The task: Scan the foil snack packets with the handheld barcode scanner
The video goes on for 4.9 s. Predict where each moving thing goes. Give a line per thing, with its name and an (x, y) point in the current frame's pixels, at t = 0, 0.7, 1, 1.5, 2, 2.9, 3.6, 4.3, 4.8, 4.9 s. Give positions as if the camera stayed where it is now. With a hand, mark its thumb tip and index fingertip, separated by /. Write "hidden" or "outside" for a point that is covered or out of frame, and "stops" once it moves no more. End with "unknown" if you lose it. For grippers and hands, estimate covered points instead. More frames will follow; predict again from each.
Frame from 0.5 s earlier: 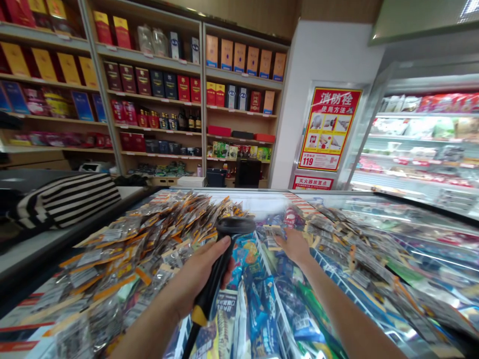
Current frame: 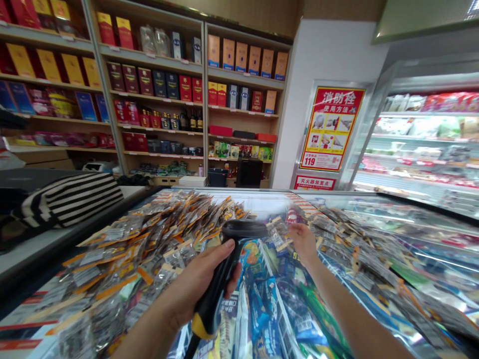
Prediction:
black and yellow barcode scanner: (226, 269) (230, 275) (230, 274) (212, 253) (218, 259) (225, 266) (232, 271) (243, 266) (215, 257) (211, 254)
clear snack packet with cream edge: (280, 234) (283, 226) (283, 226) (257, 230) hidden hidden hidden hidden hidden hidden
clear snack packet with cream edge: hidden hidden hidden hidden hidden (285, 239) hidden hidden (263, 230) (247, 225)
left hand: (235, 241)/(243, 258) (237, 246)/(247, 265) (237, 248)/(250, 260) (221, 230)/(224, 251) (228, 235)/(232, 262) (238, 241)/(238, 262) (238, 245)/(243, 264) (247, 258)/(247, 276) (223, 232)/(224, 254) (221, 230)/(222, 252)
right hand: (289, 229)/(289, 226) (285, 231)/(284, 226) (285, 231)/(283, 226) (262, 228)/(266, 223) (272, 231)/(277, 222) (287, 236)/(297, 233) unknown

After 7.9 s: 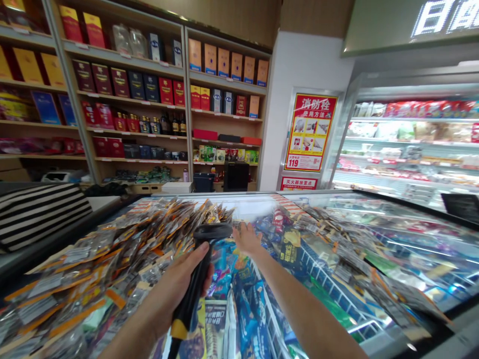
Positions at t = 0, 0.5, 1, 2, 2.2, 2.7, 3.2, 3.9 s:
black and yellow barcode scanner: (198, 271) (203, 278) (208, 282) (205, 278) (202, 276) (205, 276) (206, 277) (211, 285)
clear snack packet with cream edge: hidden (299, 228) (276, 235) (266, 231) (247, 237) (239, 250) (239, 250) hidden
clear snack packet with cream edge: hidden hidden hidden hidden hidden hidden (276, 234) (263, 231)
left hand: (212, 245)/(213, 267) (218, 248)/(218, 271) (219, 251)/(222, 273) (217, 252)/(221, 276) (215, 249)/(219, 270) (217, 249)/(221, 274) (217, 250)/(221, 275) (219, 253)/(227, 280)
right hand: (235, 228)/(243, 222) (300, 230)/(299, 230) (280, 238)/(280, 233) (265, 233)/(272, 222) (250, 230)/(257, 224) (283, 219)/(289, 215) (282, 235)/(285, 235) (265, 235)/(267, 230)

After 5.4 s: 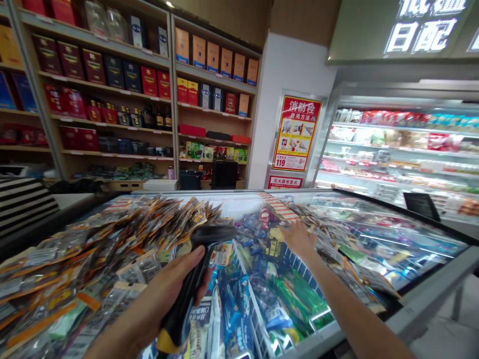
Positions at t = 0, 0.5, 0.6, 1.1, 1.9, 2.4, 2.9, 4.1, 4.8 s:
black and yellow barcode scanner: (193, 277) (201, 282) (200, 281) (192, 278) (185, 272) (186, 273) (190, 279) (190, 277) (191, 281)
orange-edged snack packet: hidden (287, 237) (274, 234) (258, 225) (231, 257) (236, 248) (253, 223) (247, 223) (254, 226)
left hand: (207, 248)/(210, 275) (213, 254)/(218, 278) (213, 254)/(217, 276) (205, 248)/(210, 274) (196, 243)/(204, 257) (196, 244)/(204, 258) (201, 247)/(206, 269) (195, 247)/(209, 261) (199, 249)/(213, 265)
right hand: (284, 228)/(292, 223) (280, 239)/(284, 231) (269, 239)/(274, 225) (269, 215)/(264, 225) (239, 246)/(229, 239) (245, 249)/(243, 244) (254, 225)/(253, 225) (249, 230)/(250, 224) (257, 227)/(259, 223)

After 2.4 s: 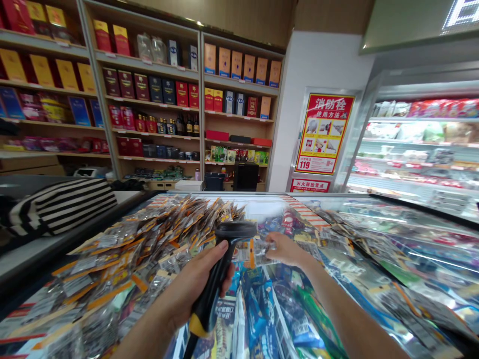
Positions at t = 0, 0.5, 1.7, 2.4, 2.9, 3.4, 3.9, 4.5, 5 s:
black and yellow barcode scanner: (219, 269) (222, 275) (222, 273) (224, 278) (226, 278) (229, 278) (217, 263) (227, 276) (226, 277)
orange-edged snack packet: (261, 250) (278, 226) (272, 226) (279, 229) (281, 227) (281, 226) (248, 237) hidden hidden
clear snack packet with cream edge: hidden hidden hidden hidden hidden hidden hidden (296, 250) (283, 229)
left hand: (227, 243)/(234, 257) (232, 246)/(236, 268) (227, 246)/(240, 260) (230, 248)/(243, 264) (231, 248)/(244, 261) (234, 250)/(244, 267) (223, 239)/(229, 254) (234, 249)/(243, 264) (235, 249)/(244, 272)
right hand: (270, 253)/(268, 247) (279, 229)/(278, 228) (274, 233)/(274, 227) (283, 231)/(284, 227) (281, 231)/(284, 227) (279, 233)/(282, 230) (250, 227)/(257, 220) (297, 244)/(301, 242) (290, 228)/(292, 225)

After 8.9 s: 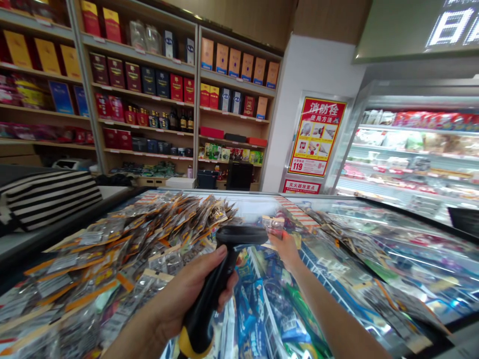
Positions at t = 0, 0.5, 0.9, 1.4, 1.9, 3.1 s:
left hand: (226, 248)/(236, 270) (228, 253)/(238, 274) (225, 250)/(236, 271) (228, 251)/(239, 273) (228, 250)/(238, 270) (231, 250)/(246, 269)

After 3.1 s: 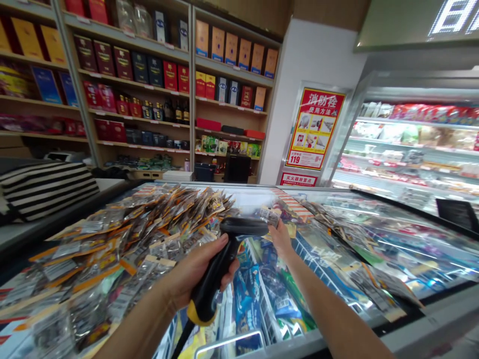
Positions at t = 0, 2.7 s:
black and yellow barcode scanner: (223, 261) (210, 246)
clear snack packet with cream edge: (269, 217) (240, 228)
left hand: (228, 234)/(241, 252) (219, 230)/(226, 240)

